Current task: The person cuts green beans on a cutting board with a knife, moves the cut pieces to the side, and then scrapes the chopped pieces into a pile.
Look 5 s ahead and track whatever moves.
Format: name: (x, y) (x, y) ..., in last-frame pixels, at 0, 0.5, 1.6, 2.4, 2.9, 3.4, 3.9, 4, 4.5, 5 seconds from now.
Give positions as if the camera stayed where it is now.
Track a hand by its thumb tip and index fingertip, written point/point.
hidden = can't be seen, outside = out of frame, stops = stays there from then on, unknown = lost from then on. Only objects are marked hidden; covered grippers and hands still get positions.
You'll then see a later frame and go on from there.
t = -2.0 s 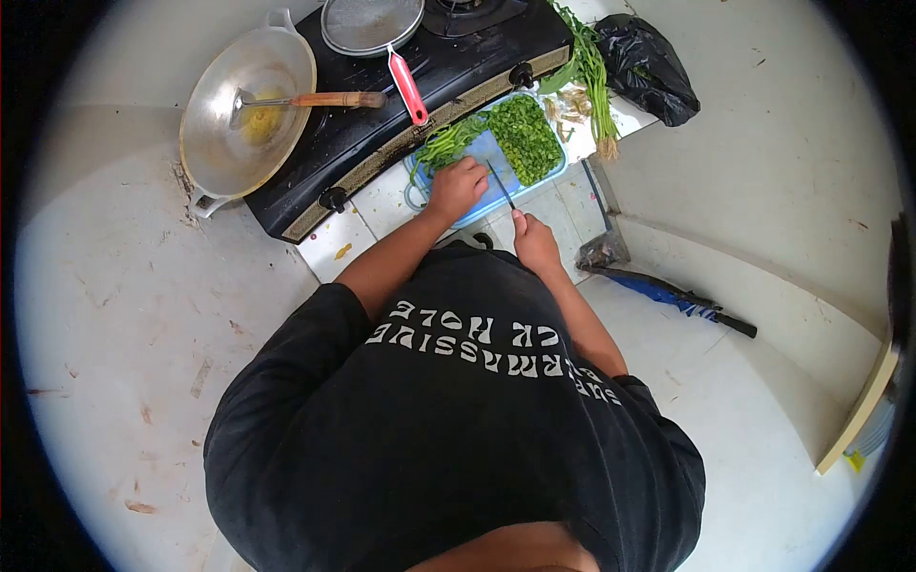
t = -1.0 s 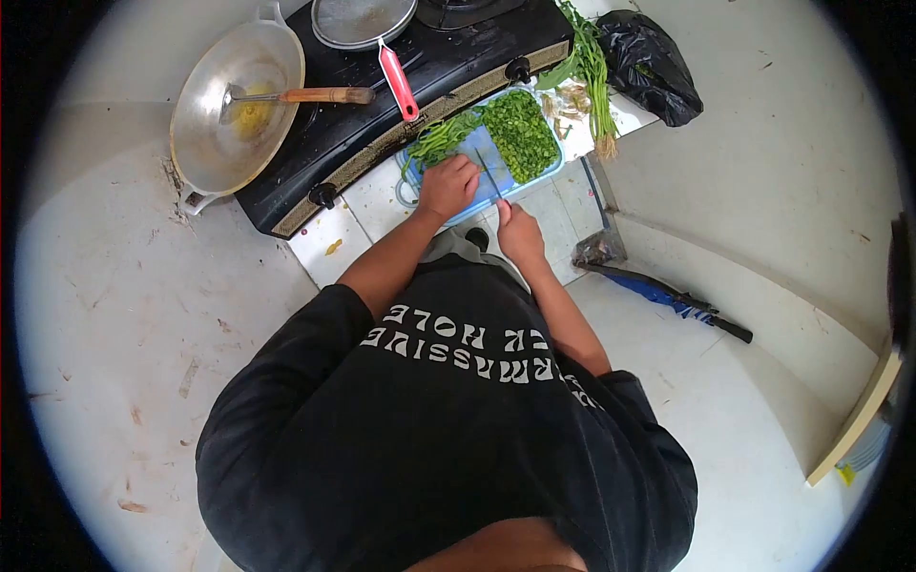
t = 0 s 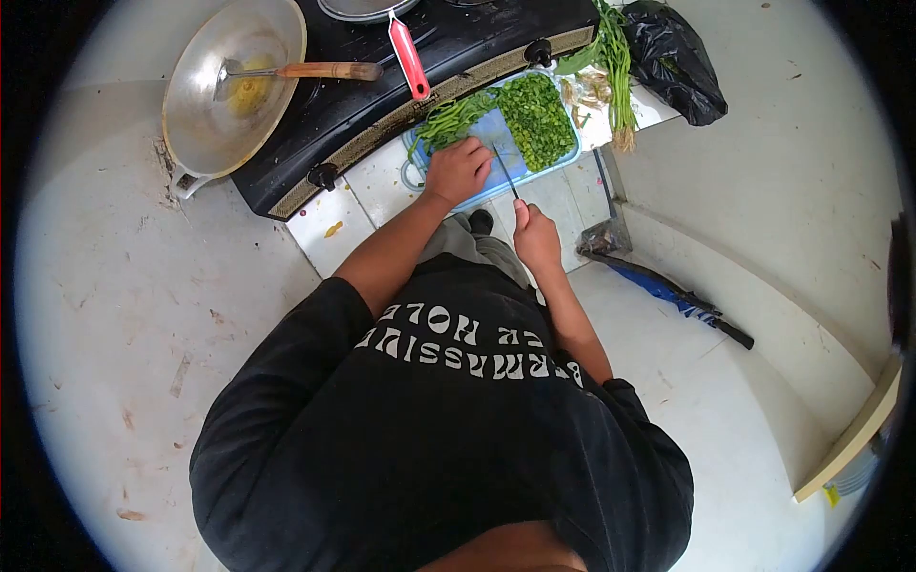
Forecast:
kitchen knife: (507, 174) (502, 165) (502, 166) (497, 150) (500, 167) (501, 171) (496, 154) (500, 160) (495, 161) (502, 178)
right hand: (519, 202)/(523, 219) (510, 191)/(515, 205) (512, 192)/(518, 206) (508, 173)/(513, 185) (514, 193)/(518, 209) (512, 199)/(515, 210) (505, 178)/(510, 191) (510, 186)/(512, 199) (505, 184)/(507, 195) (516, 207)/(520, 224)

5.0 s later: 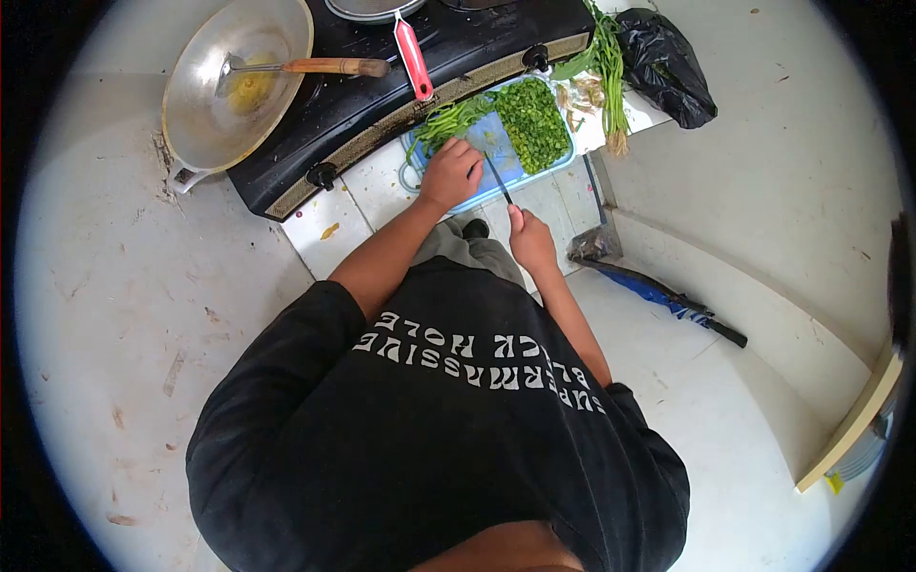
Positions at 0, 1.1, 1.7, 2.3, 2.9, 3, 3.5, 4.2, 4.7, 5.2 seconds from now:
kitchen knife: (499, 180) (488, 158) (490, 158) (484, 156) (482, 154) (478, 149) (491, 174) (495, 183) (493, 179) (483, 166)
right hand: (514, 209)/(517, 226) (498, 182)/(501, 195) (501, 180)/(502, 193) (497, 180)/(499, 195) (493, 179)/(497, 192) (489, 171)/(493, 185) (502, 200)/(506, 216) (508, 211)/(512, 225) (505, 207)/(509, 222) (496, 191)/(498, 201)

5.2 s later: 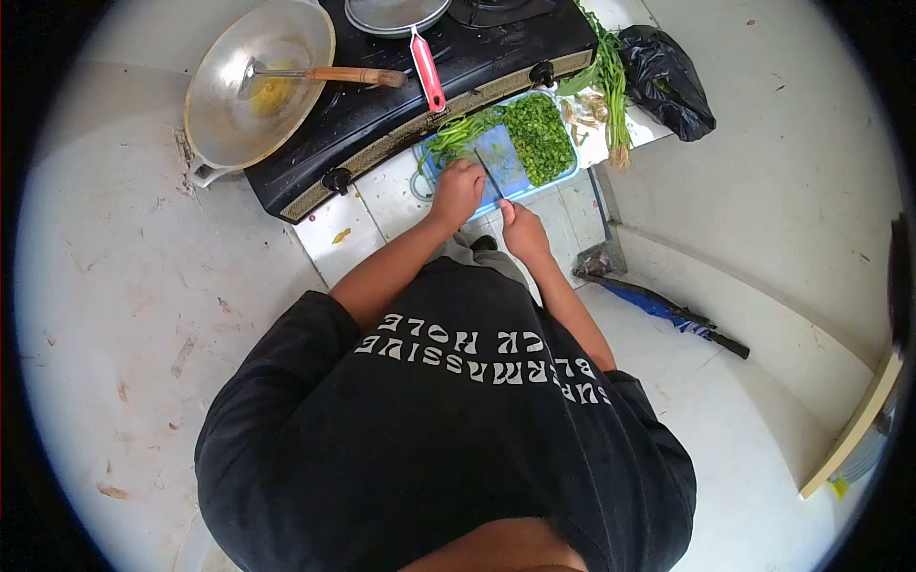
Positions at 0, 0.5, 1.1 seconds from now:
right hand: (503, 201)/(505, 211) (511, 216)/(516, 230) (505, 211)/(507, 226)

